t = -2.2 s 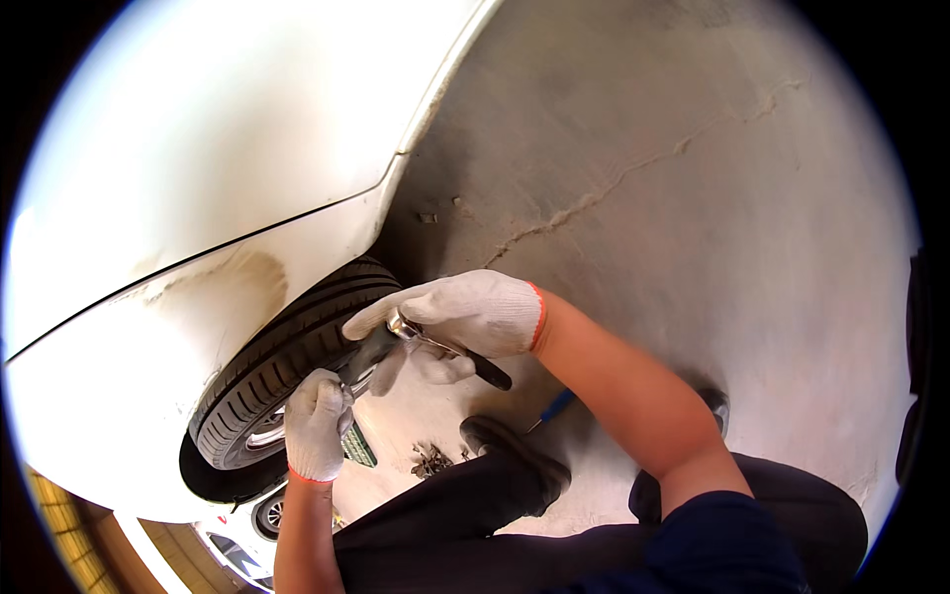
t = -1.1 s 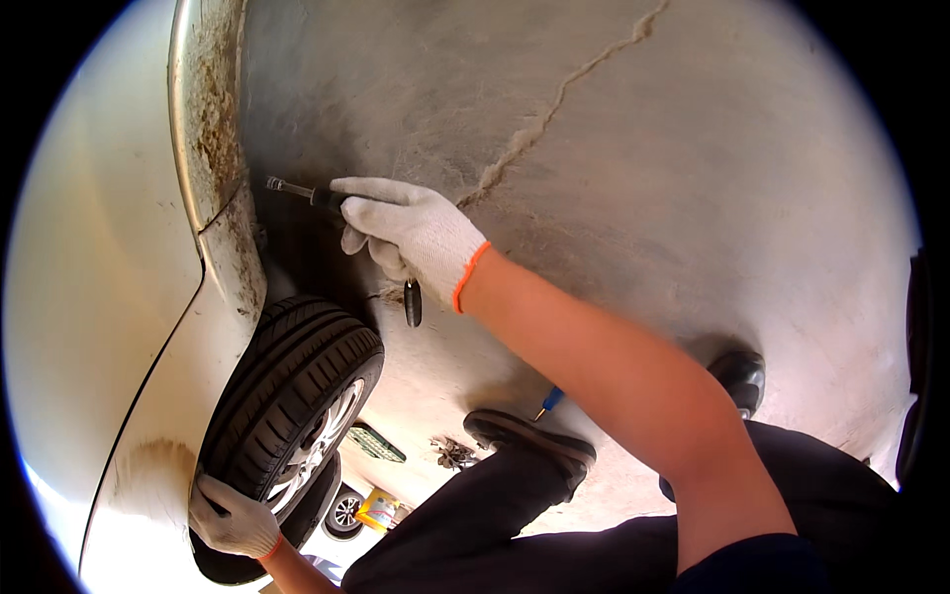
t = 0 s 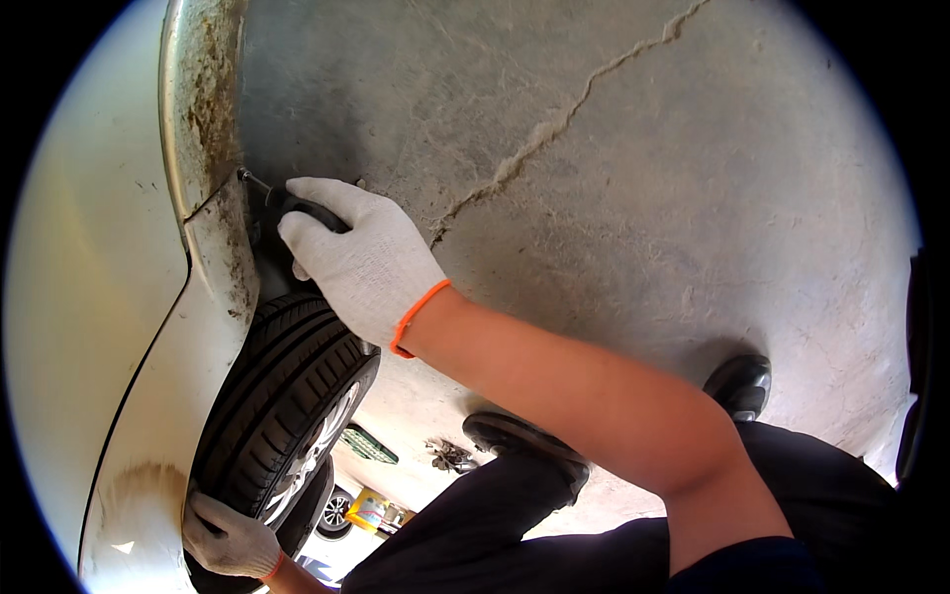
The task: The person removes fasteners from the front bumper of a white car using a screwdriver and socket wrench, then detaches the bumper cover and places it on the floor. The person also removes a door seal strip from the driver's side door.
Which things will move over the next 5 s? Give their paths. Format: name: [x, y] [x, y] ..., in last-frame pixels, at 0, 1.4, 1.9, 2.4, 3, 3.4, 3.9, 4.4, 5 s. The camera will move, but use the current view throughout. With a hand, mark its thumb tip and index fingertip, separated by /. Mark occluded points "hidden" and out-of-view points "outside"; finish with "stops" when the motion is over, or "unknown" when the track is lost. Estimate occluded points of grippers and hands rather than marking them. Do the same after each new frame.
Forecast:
ratchet socket wrench with black-grip extension: [319, 217] [345, 182] [365, 143] [330, 171] [369, 148] [379, 142] [369, 150] [368, 168] [413, 116]
left hand: [191, 499]/[185, 488] [435, 249]/[442, 242] [329, 182]/[343, 137] [329, 141]/[340, 122] [460, 215]/[454, 216] [464, 206]/[464, 214] [460, 214]/[454, 221] [436, 214]/[430, 221] [510, 166]/[504, 170]
right hand: [290, 223]/[299, 199] [304, 213]/[313, 218] [339, 174]/[335, 146] [327, 183]/[339, 190] [339, 179]/[336, 178] [343, 182]/[348, 177] [338, 178]/[343, 191] [333, 143]/[336, 181] [352, 150]/[384, 163]

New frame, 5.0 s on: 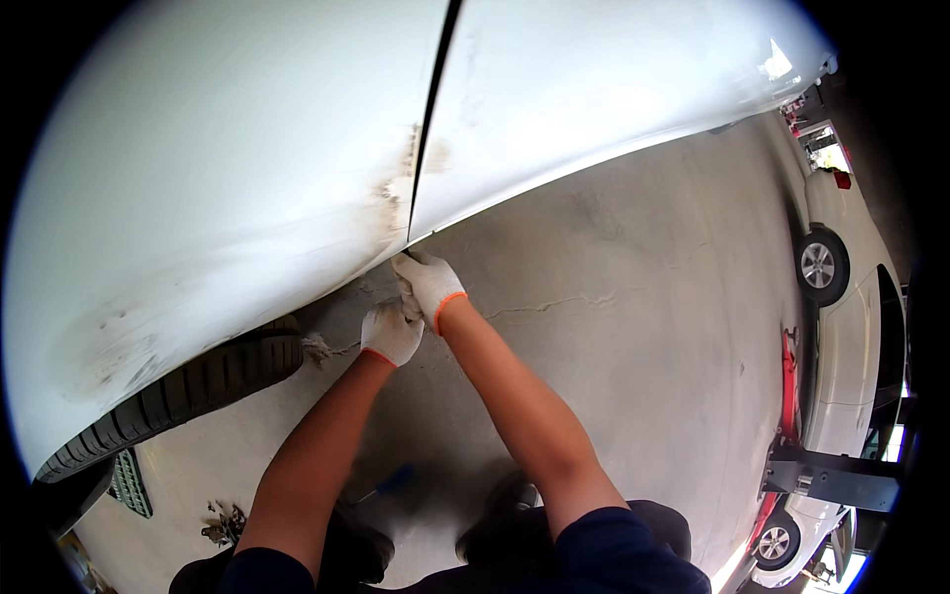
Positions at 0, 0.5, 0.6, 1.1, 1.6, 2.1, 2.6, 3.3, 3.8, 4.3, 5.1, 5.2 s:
ratchet socket wrench with black-grip extension: [410, 264] [398, 261] [378, 260] [348, 254] [372, 275] [366, 277] [383, 272] [374, 240] [363, 254] [354, 235] [346, 230] [367, 248]
left hand: [419, 320]/[409, 320] [404, 325]/[378, 322] [376, 333]/[348, 334] [427, 283]/[417, 292] [365, 336]/[345, 330] [360, 338]/[343, 329] [365, 332]/[355, 321] [393, 321]/[372, 308] [359, 314]/[340, 321] [364, 323]/[353, 307] [354, 317]/[342, 304] [373, 315]/[354, 321]
right hand: [395, 257]/[399, 276] [412, 245]/[391, 252] [389, 247]/[369, 255] [363, 273]/[368, 265] [375, 250]/[349, 257] [376, 251]/[358, 258] [384, 246]/[369, 252] [367, 250]/[353, 262] [375, 244]/[361, 246] [376, 253]/[363, 260] [368, 252]/[359, 255] [378, 247]/[361, 257]

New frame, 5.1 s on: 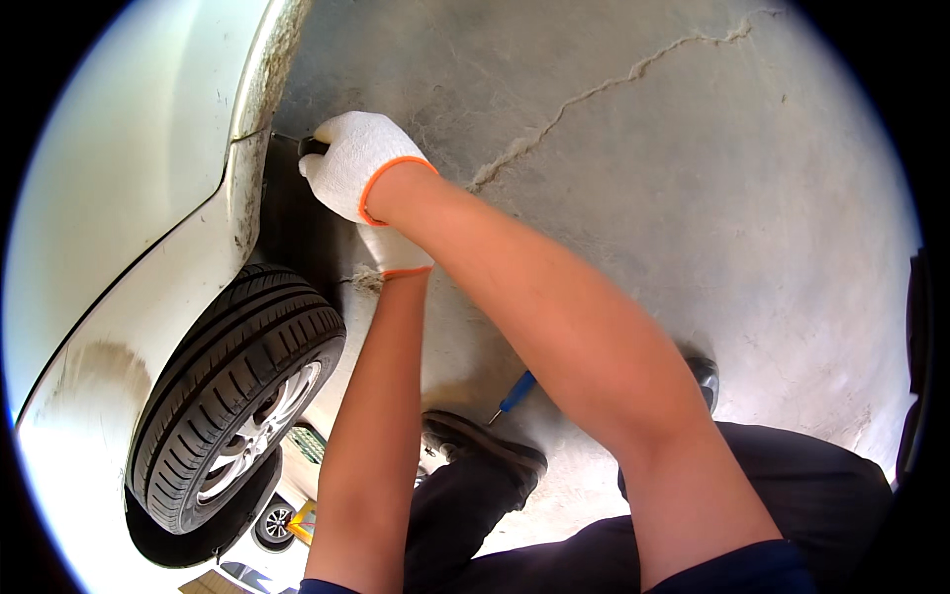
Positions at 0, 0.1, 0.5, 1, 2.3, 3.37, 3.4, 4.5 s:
ratchet socket wrench with black-grip extension: [313, 148] [335, 152] [335, 159] [349, 167] [336, 156] [334, 157] [335, 155] [334, 168]
left hand: [416, 211]/[398, 204] [406, 211]/[399, 225] [385, 217]/[363, 235] [377, 233]/[355, 252] [410, 212]/[401, 204] [401, 219]/[396, 225] [391, 225]/[388, 233] [369, 226]/[356, 237]
right hand: [314, 167]/[326, 169] [325, 152]/[327, 170] [320, 153]/[322, 167] [327, 147]/[319, 162] [326, 170]/[342, 164] [323, 168]/[327, 170] [321, 167]/[322, 179] [307, 159]/[301, 173]

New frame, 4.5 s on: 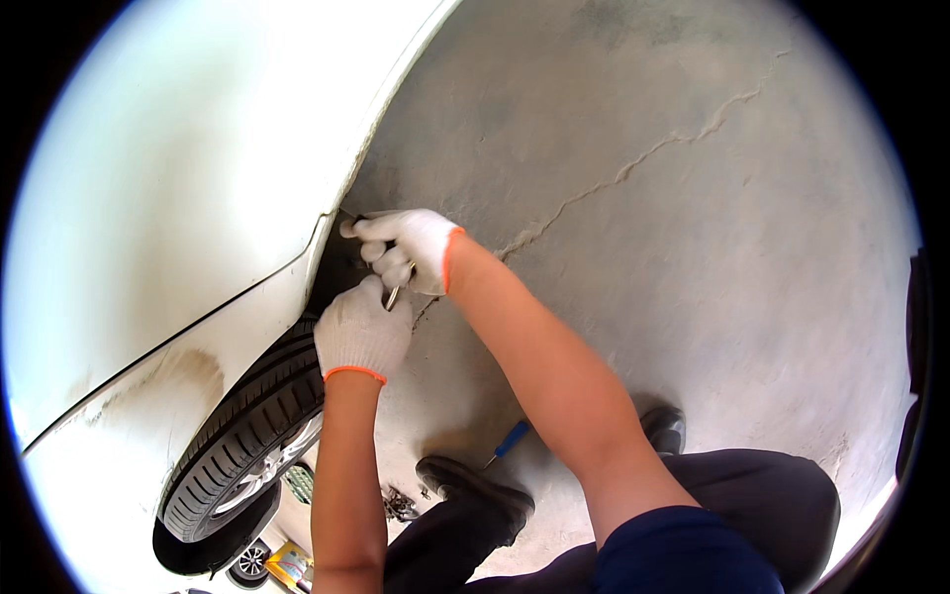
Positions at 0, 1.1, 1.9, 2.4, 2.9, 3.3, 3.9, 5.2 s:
ratchet socket wrench with black-grip extension: [377, 241] [390, 211] [381, 218] [395, 234] [390, 211] [381, 218] [389, 214] [408, 213]
left hand: [404, 293]/[390, 300] [441, 278]/[429, 274] [417, 281]/[405, 290] [411, 304]/[399, 306] [433, 277]/[420, 286] [418, 298]/[406, 299] [438, 271]/[429, 272] [440, 265]/[431, 263]
right hand: [355, 230]/[346, 239] [379, 224]/[390, 221] [371, 232]/[367, 232] [374, 224]/[364, 228] [380, 225]/[382, 219] [369, 229]/[370, 227] [378, 228]/[382, 214] [390, 226]/[390, 217]

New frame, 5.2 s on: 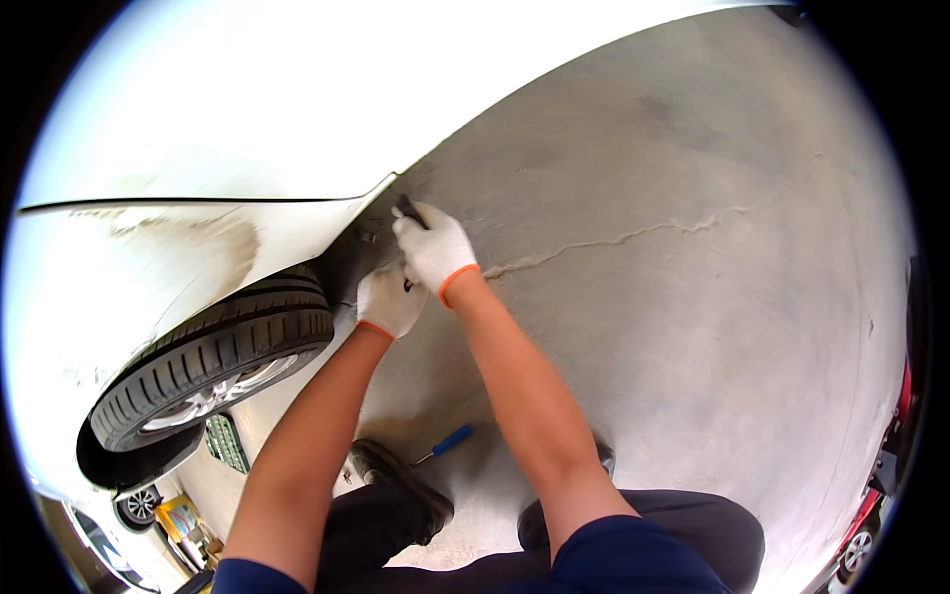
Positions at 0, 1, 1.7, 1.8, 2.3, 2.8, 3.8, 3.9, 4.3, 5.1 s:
ratchet socket wrench with black-grip extension: [411, 212] [380, 225] [373, 205] [376, 204] [390, 237] [429, 232] [503, 270] [523, 311] [438, 373] [427, 394]
small metal bolt: hidden hidden [357, 175] [361, 172] [376, 197] hidden hidden hidden [361, 400] hidden
left hand: [421, 268]/[412, 265] [450, 226]/[455, 231] [334, 179]/[359, 177] [339, 175]/[363, 176] [342, 183]/[360, 188] [371, 251]/[379, 250] [376, 428]/[378, 419] [381, 428]/[383, 416] [376, 424]/[379, 395] [360, 436]/[346, 423]
right hand: [399, 216]/[399, 209] [380, 250]/[389, 226] [379, 226]/[385, 210] [382, 232]/[390, 209] [386, 244]/[379, 256] [430, 216]/[439, 217] [490, 275]/[521, 271] [516, 305]/[541, 301] [454, 348]/[447, 363] [457, 352]/[446, 377]

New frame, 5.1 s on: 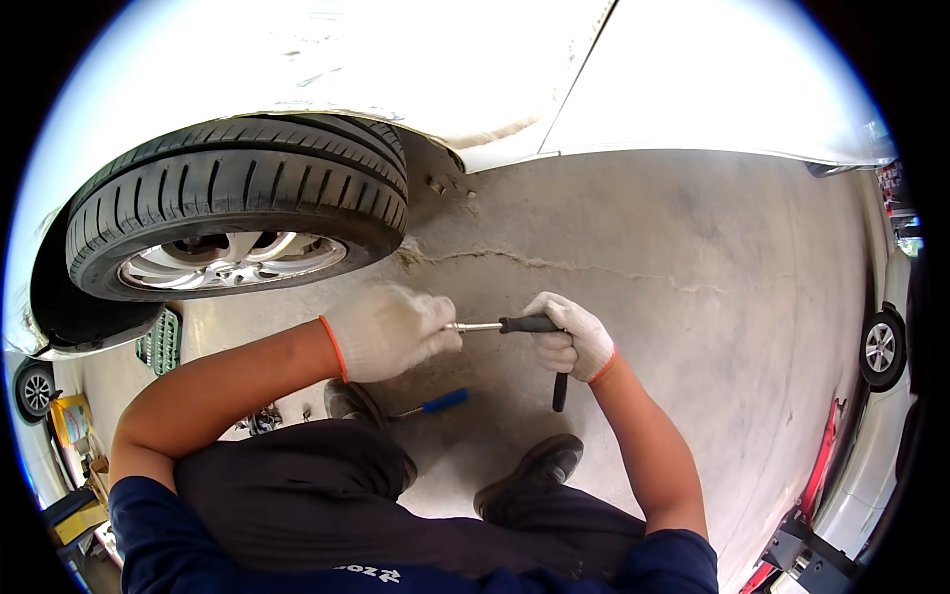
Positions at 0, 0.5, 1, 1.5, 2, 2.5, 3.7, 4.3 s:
ratchet socket wrench with black-grip extension: [527, 324] [518, 348] [497, 355] [543, 353] [526, 345] [526, 338] [482, 350] [528, 323]
small metal bolt: hidden hidden hidden hidden hidden hidden [472, 345] [429, 297]
left hand: [452, 343]/[431, 329] [444, 376]/[422, 362] [415, 387]/[407, 370] [380, 358]/[367, 347] [391, 362]/[380, 350] [393, 357]/[390, 347] [475, 350]/[493, 316] [432, 321]/[441, 288]
right hand: [556, 300]/[530, 320] [536, 322]/[516, 341] [508, 349]/[499, 346] [539, 340]/[533, 344] [540, 331]/[545, 331] [540, 323]/[548, 325] [496, 316]/[477, 335] [545, 348]/[517, 315]

